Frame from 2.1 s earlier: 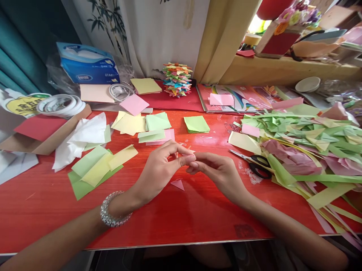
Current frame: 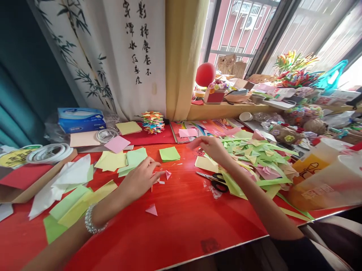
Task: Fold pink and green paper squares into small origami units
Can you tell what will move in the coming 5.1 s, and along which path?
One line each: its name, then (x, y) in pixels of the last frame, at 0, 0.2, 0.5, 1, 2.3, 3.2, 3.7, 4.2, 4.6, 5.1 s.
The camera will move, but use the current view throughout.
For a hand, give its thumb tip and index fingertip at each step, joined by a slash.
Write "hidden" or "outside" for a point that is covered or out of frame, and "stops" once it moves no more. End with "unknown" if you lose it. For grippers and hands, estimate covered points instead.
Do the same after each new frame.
pink paper square: (171, 161) (164, 162) (166, 170) (164, 175) (161, 178) (160, 178) (158, 183) (159, 179) (159, 178) (158, 182)
left hand: (164, 170)/(162, 168) (157, 167)/(155, 162) (156, 172)/(156, 164) (154, 180)/(165, 173) (159, 177)/(158, 174) (160, 178)/(160, 182) (158, 176)/(156, 181) (161, 179)/(158, 186) (162, 185)/(157, 188) (155, 174)/(155, 178)
right hand: (200, 143)/(192, 145) (163, 162)/(158, 170) (163, 176)/(165, 181) (169, 166)/(162, 172) (160, 182)/(159, 187) (161, 183)/(160, 189) (159, 187)/(160, 193) (160, 183)/(160, 189) (160, 183)/(161, 189) (160, 186)/(162, 193)

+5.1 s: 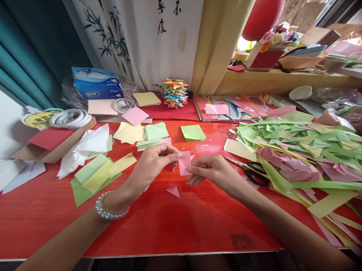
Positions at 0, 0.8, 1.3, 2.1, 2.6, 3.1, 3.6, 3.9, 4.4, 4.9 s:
pink paper square: (185, 163) (188, 160) (192, 165) (195, 171) (193, 172) (192, 175) (193, 175) (191, 175) (188, 168) (187, 170)
left hand: (182, 153)/(180, 158) (184, 156)/(185, 148) (185, 158)/(191, 154) (188, 162)/(197, 159) (192, 163)/(190, 171) (193, 165)/(189, 173) (191, 165)/(187, 174) (190, 164)/(186, 172) (188, 159)/(182, 166) (189, 159)/(188, 164)
right hand: (187, 167)/(188, 176) (191, 160)/(187, 156) (196, 153)/(191, 160) (194, 156)/(193, 166) (193, 159)/(191, 166) (192, 161)/(191, 169) (192, 161)/(191, 167) (189, 162)/(191, 168) (198, 150)/(188, 160) (191, 160)/(183, 165)

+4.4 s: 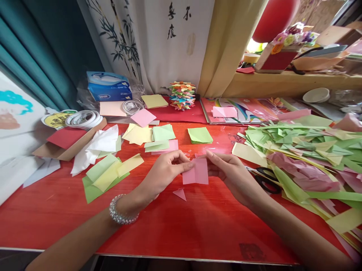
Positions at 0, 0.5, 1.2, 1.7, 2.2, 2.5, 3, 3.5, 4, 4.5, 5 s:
pink paper square: (195, 171) (194, 173) (196, 178) (195, 181) (194, 179) (194, 178) (194, 181) (194, 184) (196, 171) (198, 160) (197, 165)
left hand: (196, 162)/(189, 169) (197, 162)/(195, 167) (196, 171)/(195, 168) (197, 174)/(196, 173) (195, 173)/(193, 177) (196, 171)/(192, 176) (195, 174)/(192, 178) (196, 170)/(193, 176) (191, 161)/(187, 167) (193, 160)/(192, 163) (194, 159)/(192, 159)
right hand: (206, 153)/(195, 163) (199, 163)/(190, 168) (194, 170)/(194, 175) (193, 173)/(195, 181) (194, 172)/(196, 179) (197, 170)/(193, 177) (194, 171)/(196, 181) (194, 173)/(201, 185) (201, 159)/(200, 168) (196, 166)/(194, 164) (204, 160)/(196, 156)

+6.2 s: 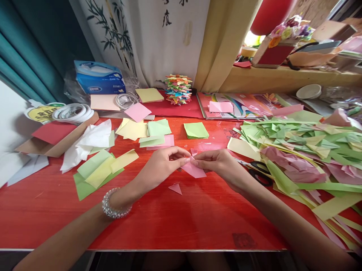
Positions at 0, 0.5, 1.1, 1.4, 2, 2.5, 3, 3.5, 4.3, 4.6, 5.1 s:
pink paper square: (194, 169) (188, 161) (194, 155) (193, 152) (194, 159) (193, 162) (193, 163) (191, 167) (194, 164) (193, 165) (193, 157)
left hand: (192, 158)/(193, 158) (184, 150)/(182, 158) (191, 158)/(188, 155) (192, 160)/(192, 159) (191, 156)/(193, 150) (191, 152)/(195, 154) (193, 158)/(193, 158) (193, 158)/(194, 163) stops
right hand: (193, 162)/(188, 162) (198, 152)/(196, 158) (201, 149)/(193, 150) (196, 156)/(191, 151) (199, 154)/(194, 149) (199, 156)/(192, 154) (195, 155)/(192, 159) (194, 158)/(193, 164) (195, 155)/(193, 161) (194, 156)/(194, 162) (198, 152)/(195, 155)

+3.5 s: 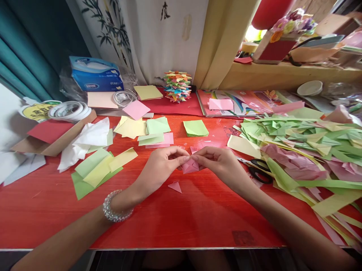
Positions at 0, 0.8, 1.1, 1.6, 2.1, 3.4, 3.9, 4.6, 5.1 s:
pink paper square: (191, 165) (193, 162) (193, 164) (193, 155) (190, 153) (192, 154) (191, 155) (188, 156) (187, 154)
left hand: (192, 156)/(193, 161) (191, 160)/(192, 159) (192, 156)/(191, 161) (193, 158)/(193, 160) (188, 149)/(186, 152) (189, 154)/(192, 148) (189, 151)/(189, 152) (185, 149)/(185, 143) (187, 149)/(187, 156)
right hand: (193, 157)/(192, 163) (195, 154)/(193, 160) (193, 154)/(194, 160) (198, 151)/(195, 153) (194, 153)/(188, 157) (198, 152)/(195, 150) (199, 153)/(195, 154) (192, 155)/(189, 161) (193, 155)/(191, 162)

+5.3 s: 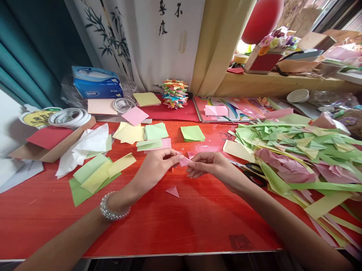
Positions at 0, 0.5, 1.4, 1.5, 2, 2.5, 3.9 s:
pink paper square: (184, 160) (182, 167) (189, 157) (189, 157) (189, 160) (189, 160) (187, 163)
left hand: (185, 156)/(184, 164) (182, 160)/(193, 162) (186, 159)/(191, 152) (185, 159)/(192, 153) (186, 160)/(192, 156) (188, 160)/(191, 156) (185, 161)/(190, 159)
right hand: (189, 163)/(188, 169) (189, 164)/(186, 163) (195, 156)/(192, 152) (197, 155)/(192, 150) (193, 159)/(193, 155) (195, 158)/(195, 159) (195, 159)/(192, 160)

